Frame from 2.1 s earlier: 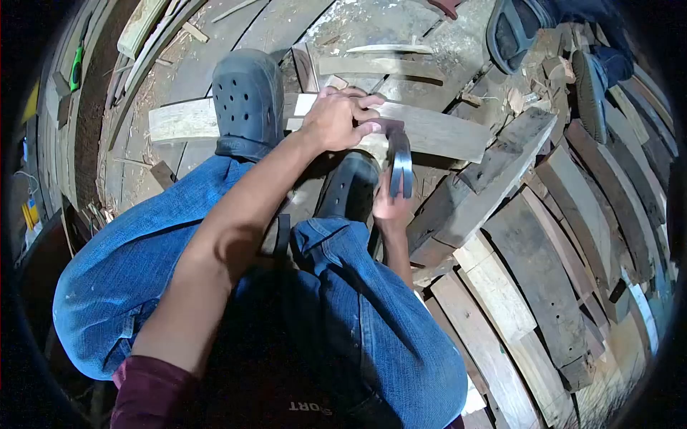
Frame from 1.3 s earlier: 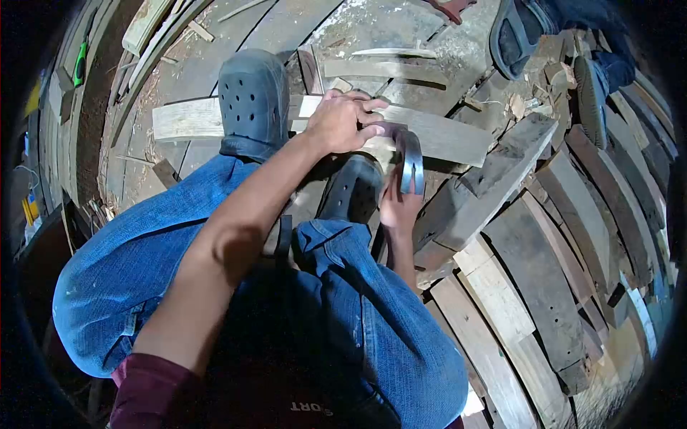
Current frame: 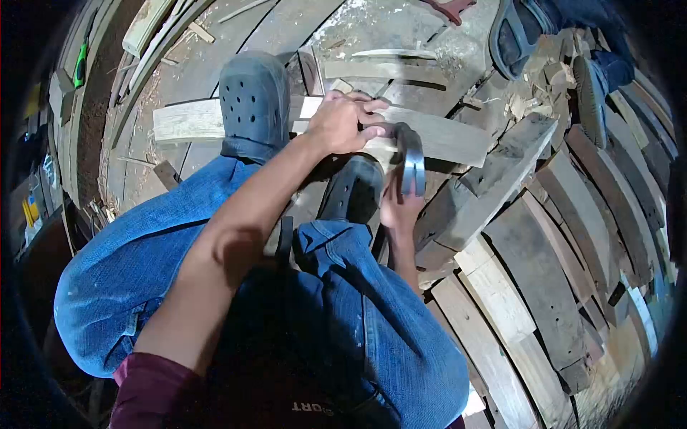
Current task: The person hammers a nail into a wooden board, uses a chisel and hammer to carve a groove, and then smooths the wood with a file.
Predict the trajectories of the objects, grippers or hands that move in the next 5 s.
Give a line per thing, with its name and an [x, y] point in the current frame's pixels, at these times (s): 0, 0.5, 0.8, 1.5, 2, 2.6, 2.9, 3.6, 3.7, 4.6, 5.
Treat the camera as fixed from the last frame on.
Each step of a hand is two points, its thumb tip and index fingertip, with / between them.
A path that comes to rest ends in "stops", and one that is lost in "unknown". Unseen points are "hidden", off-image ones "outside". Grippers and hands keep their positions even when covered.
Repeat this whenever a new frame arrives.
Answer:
claw hammer with black handle: [411, 164] [410, 164] [413, 165] [411, 163] [411, 165] [420, 167] [420, 163] [415, 164] [434, 165] [437, 177] [431, 175]
left hand: [379, 134]/[379, 125] [378, 133]/[381, 125] [379, 135]/[380, 128] [379, 134]/[381, 125] [380, 135]/[382, 127] [379, 132]/[378, 124] [380, 135]/[379, 124] [381, 131]/[381, 122] [382, 133]/[380, 120] [389, 144]/[380, 124] [390, 143]/[382, 125]
right hand: [389, 174]/[389, 178] [390, 172]/[392, 175] [387, 172]/[389, 174] [381, 180]/[384, 179] [387, 176]/[389, 176] [391, 177]/[395, 173] [394, 175]/[394, 174] [393, 179]/[398, 176] [412, 169]/[406, 174] [411, 186]/[410, 186] [420, 178]/[407, 188]

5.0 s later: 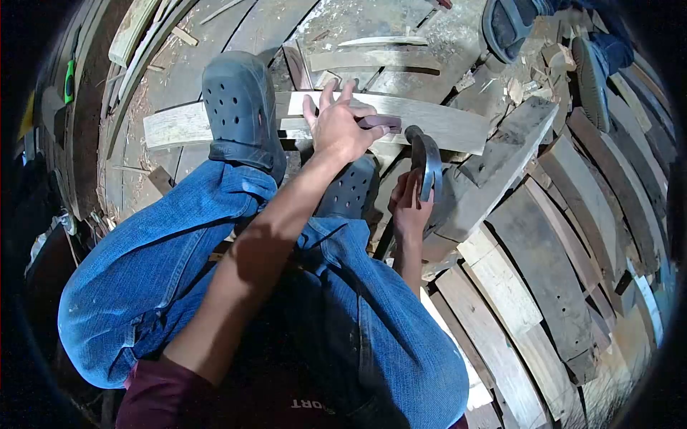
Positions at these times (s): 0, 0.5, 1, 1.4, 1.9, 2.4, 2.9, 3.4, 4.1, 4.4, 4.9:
claw hammer with black handle: [427, 165] [418, 160] [420, 160] [400, 159] [415, 164] [430, 160] [404, 158] [406, 159] [411, 160] [415, 159] [403, 158]
right hand: [415, 169]/[402, 181] [389, 176]/[393, 170] [392, 172]/[392, 176] [382, 173]/[382, 175] [384, 173]/[388, 172] [394, 177]/[395, 174] [381, 164]/[379, 168] [376, 170]/[383, 165] [386, 173]/[388, 172] [383, 176]/[382, 177] [379, 169]/[380, 171]

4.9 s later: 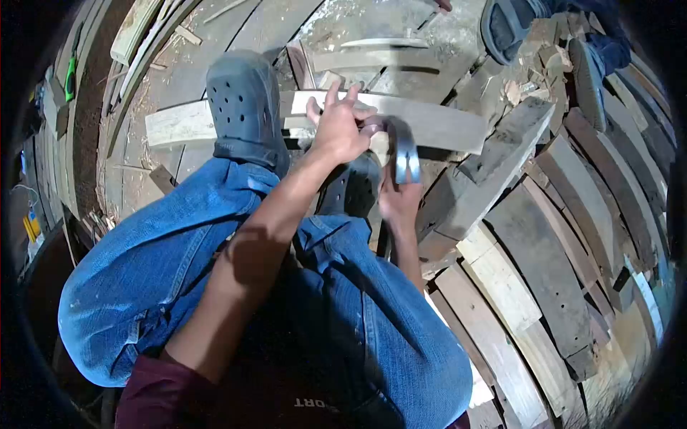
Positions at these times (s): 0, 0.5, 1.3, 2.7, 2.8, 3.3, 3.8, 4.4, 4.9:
claw hammer with black handle: [405, 157] [402, 158] [451, 196] hidden [81, 164] [100, 142] [116, 9] hidden hidden
flat wooden sanding file with purple sandpaper: [375, 123] [377, 123] [425, 133] [87, 381] [110, 149] [135, 117] [104, 105] hidden hidden
left hand: [374, 132]/[374, 115] [373, 133]/[374, 115] [418, 145]/[436, 107] unknown
right hand: [381, 168]/[382, 170] [382, 174]/[385, 170] [440, 197]/[423, 207] unknown

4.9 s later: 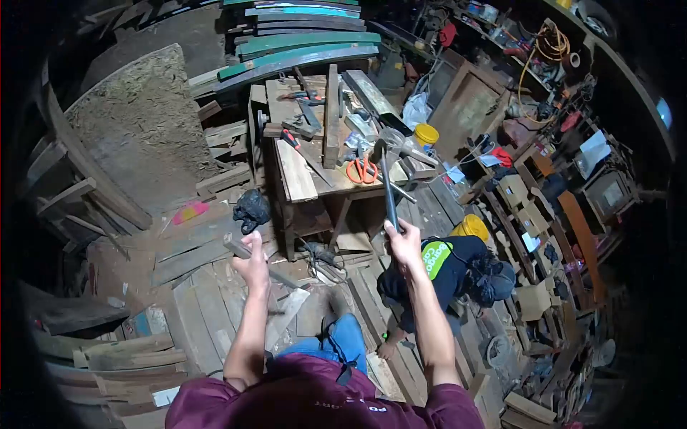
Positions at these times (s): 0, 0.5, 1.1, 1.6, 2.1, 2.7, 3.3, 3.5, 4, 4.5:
claw hammer with black handle: [389, 193] [351, 121] [349, 135] hidden hidden hidden hidden hidden hidden hidden
flat wooden sanding file with purple sandpaper: [263, 267] [256, 282] [298, 293] [292, 306] [248, 390] [221, 398] [177, 365] [192, 368] [264, 401] [289, 398]
long pale notched wooden board: [295, 412] [295, 412] [295, 412] [295, 412] [295, 412] [295, 412] [295, 412] [295, 412] [306, 399] [302, 395]
left hand: [256, 233]/[255, 237] [243, 263]/[245, 266] [317, 271]/[305, 274] [299, 301]/[290, 306] [238, 389]/[245, 382] outside/[254, 417] [301, 396]/[303, 389] [303, 391]/[307, 384] [311, 376]/[328, 386] [311, 370]/[322, 380]
right hand: [386, 223]/[386, 219] [348, 134]/[354, 140] [341, 144]/[347, 150] [334, 148]/[346, 146] [276, 355]/[262, 349] [230, 396]/[233, 388] [178, 359]/[178, 355] [191, 362]/[189, 359] [257, 396]/[257, 400] [280, 393]/[280, 396]

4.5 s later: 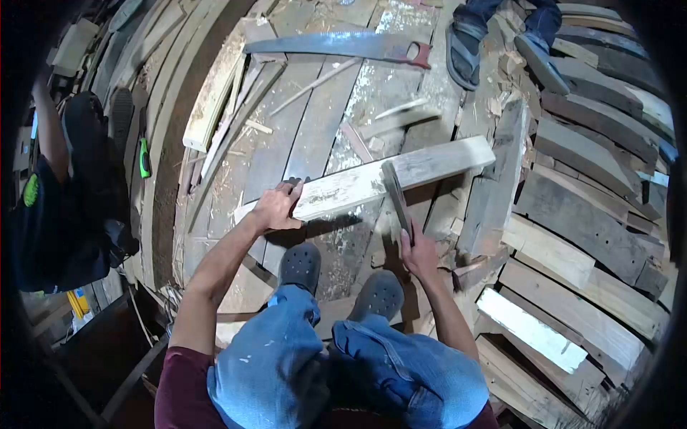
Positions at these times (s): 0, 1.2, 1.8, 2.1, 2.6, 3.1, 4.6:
flat wooden sanding file with purple sandpaper: [398, 202] [394, 194] [387, 195] [388, 196] [398, 187] [376, 179] [422, 151]
long pale notched wooden board: [370, 181] [358, 171] [385, 152] [390, 152] [389, 160] [373, 157] [372, 166]
left hand: [298, 223]/[299, 180] [298, 193]/[304, 208] [310, 196]/[288, 181] [311, 216]/[289, 180] [313, 240]/[304, 203] [300, 231]/[308, 202] [306, 234]/[293, 198]
right hand: [403, 234]/[410, 221] [397, 227]/[404, 222] [396, 223]/[398, 216] [392, 224]/[398, 216] [407, 220]/[406, 211] [389, 208]/[396, 199] [422, 174]/[425, 176]

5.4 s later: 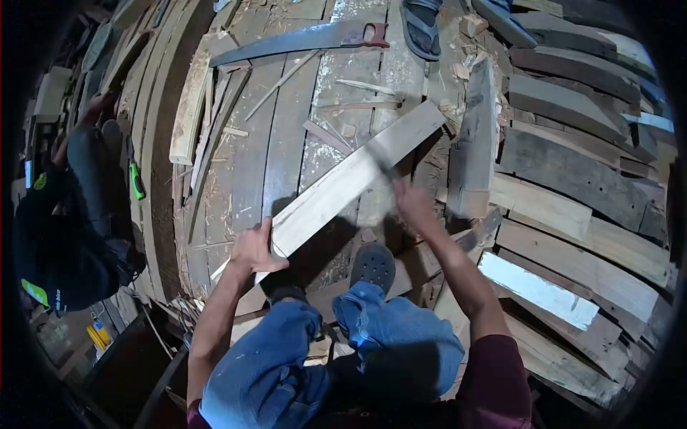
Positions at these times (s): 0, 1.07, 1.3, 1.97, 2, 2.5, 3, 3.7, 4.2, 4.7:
flat wooden sanding file with purple sandpaper: [384, 167] [348, 187] [388, 173] [384, 172] [409, 156] [379, 169] [381, 176] [418, 170] [414, 164] [354, 199]
long pale notched wooden board: [346, 183] [326, 192] [328, 192] [328, 193] [331, 191] [333, 190] [334, 188] [332, 190] [312, 205] [310, 207]
left hand: [283, 263]/[264, 221] [266, 267]/[250, 222] [261, 267]/[246, 222] [258, 262]/[246, 221] [258, 261]/[245, 220] [259, 261]/[247, 221] [260, 267]/[247, 224] [262, 264]/[249, 221] [259, 267]/[248, 230] [259, 270]/[246, 227]
right hand: [393, 186]/[401, 190] [384, 193]/[392, 191] [397, 190]/[400, 191] [396, 188]/[402, 186] [393, 191]/[398, 189] [402, 183]/[407, 187] [401, 195]/[407, 197] [420, 203]/[431, 183] [412, 202]/[417, 180] [381, 235]/[380, 209]

